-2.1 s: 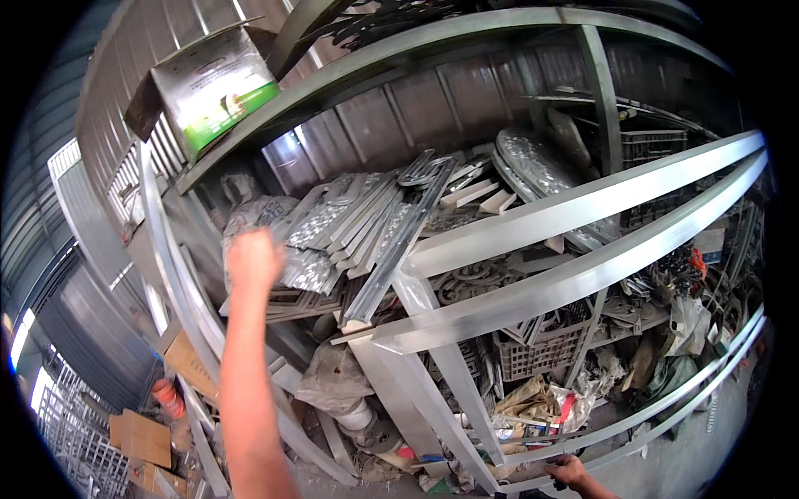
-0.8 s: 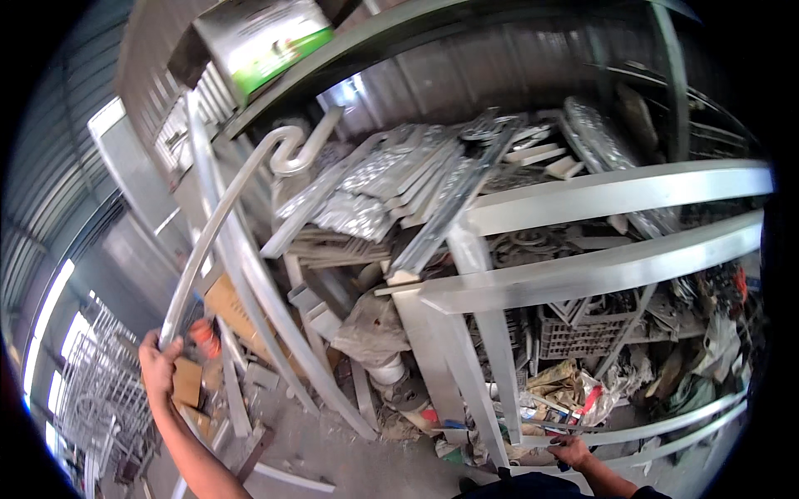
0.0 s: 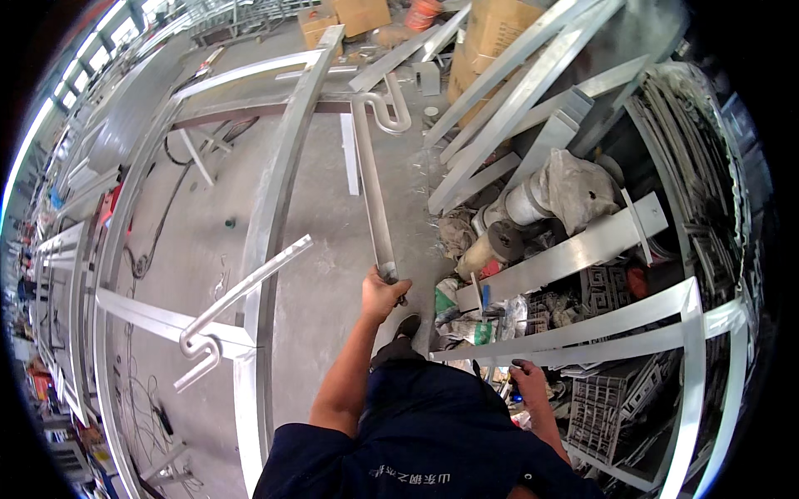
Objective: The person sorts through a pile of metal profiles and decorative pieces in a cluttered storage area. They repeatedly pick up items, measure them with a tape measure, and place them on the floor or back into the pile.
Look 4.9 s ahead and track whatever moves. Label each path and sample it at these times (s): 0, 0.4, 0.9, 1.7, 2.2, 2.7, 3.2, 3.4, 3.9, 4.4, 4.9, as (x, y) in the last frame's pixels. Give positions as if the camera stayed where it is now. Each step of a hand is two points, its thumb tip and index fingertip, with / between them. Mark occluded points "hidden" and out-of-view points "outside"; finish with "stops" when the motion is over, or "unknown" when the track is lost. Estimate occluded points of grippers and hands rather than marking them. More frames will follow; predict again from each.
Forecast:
dull S-curved metal profile: (371, 175) (326, 112) (417, 152) (405, 145) (319, 162) (280, 172) (314, 211) (312, 201) (298, 194) (293, 203) (318, 201)
blue tape measure: (516, 397) (508, 393) (509, 414) (516, 408) (518, 400) (518, 380) (519, 390) (518, 391) (518, 385) (512, 382) (513, 395)
left hand: (409, 280)/(397, 274) (317, 243)/(302, 231) (323, 200)/(323, 188) (441, 229)/(431, 223) (400, 202)/(382, 209) (333, 184)/(320, 177) (372, 202)/(358, 195) (377, 194)/(360, 187) (384, 195)/(372, 187) (380, 199)/(361, 184) (392, 188)/(373, 179)
right hand: (512, 371)/(512, 364) (502, 370)/(503, 363) (510, 388)/(512, 384) (513, 381)/(513, 377) (507, 374)/(508, 370) (506, 355)/(507, 349) (510, 364)/(511, 360) (509, 365)/(511, 360) (507, 360)/(509, 355) (504, 359)/(505, 353) (506, 369)/(508, 363)

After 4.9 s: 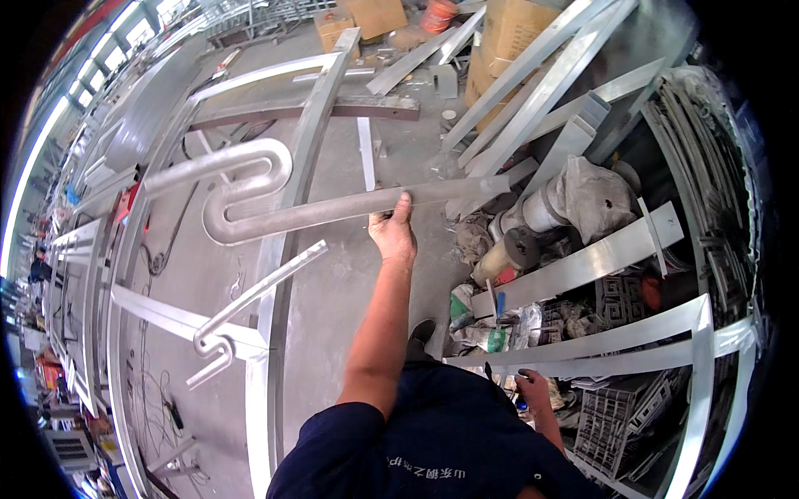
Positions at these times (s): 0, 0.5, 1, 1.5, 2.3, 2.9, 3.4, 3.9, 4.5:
dull S-curved metal profile: (331, 210) (267, 294) (262, 319) (245, 315) (356, 47) hidden hidden (752, 179) (763, 230)
blue tape measure: (522, 404) (528, 385) (527, 371) (526, 379) hidden hidden hidden hidden hidden
left hand: (404, 197)/(386, 188) (287, 279)/(277, 280) (271, 307)/(266, 309) (250, 303)/(244, 304) (393, 135)/(389, 126) unknown
right hand: (517, 378)/(519, 372) (516, 365)/(517, 359) (513, 350)/(514, 344) (512, 357)/(514, 351) (498, 376)/(504, 371) (494, 405)/(497, 403) (488, 437)/(486, 437) (487, 446)/(485, 446) (493, 431)/(492, 431)

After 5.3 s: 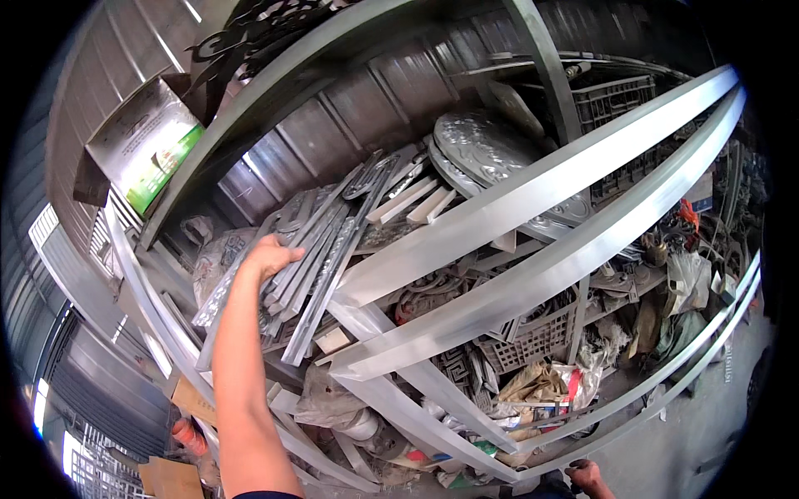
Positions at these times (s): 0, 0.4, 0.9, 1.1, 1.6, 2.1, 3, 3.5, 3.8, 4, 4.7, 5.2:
dull S-curved metal profile: (300, 240) (269, 231) (205, 412) (238, 488) outside outside outside hidden hidden hidden outside outside
shiny S-curved metal profile: (312, 222) (264, 227) (198, 410) (248, 490) outside hidden hidden hidden hidden hidden hidden hidden
blue tape measure: hidden (568, 460) outside outside outside outside outside hidden hidden hidden outside outside
left hand: (304, 251)/(286, 245) (223, 311)/(202, 287) outside outside unknown
right hand: (566, 471)/(570, 466) (552, 452)/(555, 445) outside/(411, 492) outside outside outside outside outside unknown

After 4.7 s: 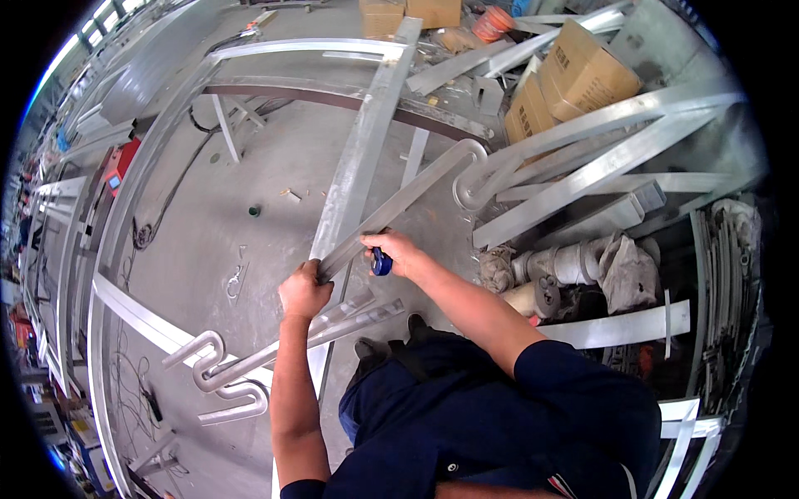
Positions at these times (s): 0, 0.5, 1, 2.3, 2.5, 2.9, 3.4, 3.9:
dull S-curved metal profile: (406, 200) (419, 198) (407, 170) (451, 194) (447, 200) (441, 204) (446, 202) (442, 217)
shiny S-curved metal profile: (275, 351) (275, 351) (275, 351) (267, 354) (268, 354) (260, 349) (265, 335) (248, 342)
blue tape measure: (380, 262) (397, 257) (409, 237) (438, 231) (438, 236) (434, 241) (435, 241) (439, 253)
left hand: (328, 286)/(318, 267) (357, 280)/(350, 270) (395, 266)/(381, 266) (301, 350)/(283, 334) (298, 352)/(284, 336) (282, 346)/(272, 329) (276, 339)/(264, 326) (298, 347)/(279, 330)
right hand: (361, 239)/(363, 237) (386, 232)/(385, 232) (391, 214)/(388, 212) (428, 209)/(428, 206) (428, 214)/(428, 210) (424, 221)/(421, 213) (423, 221)/(423, 218) (427, 232)/(428, 228)

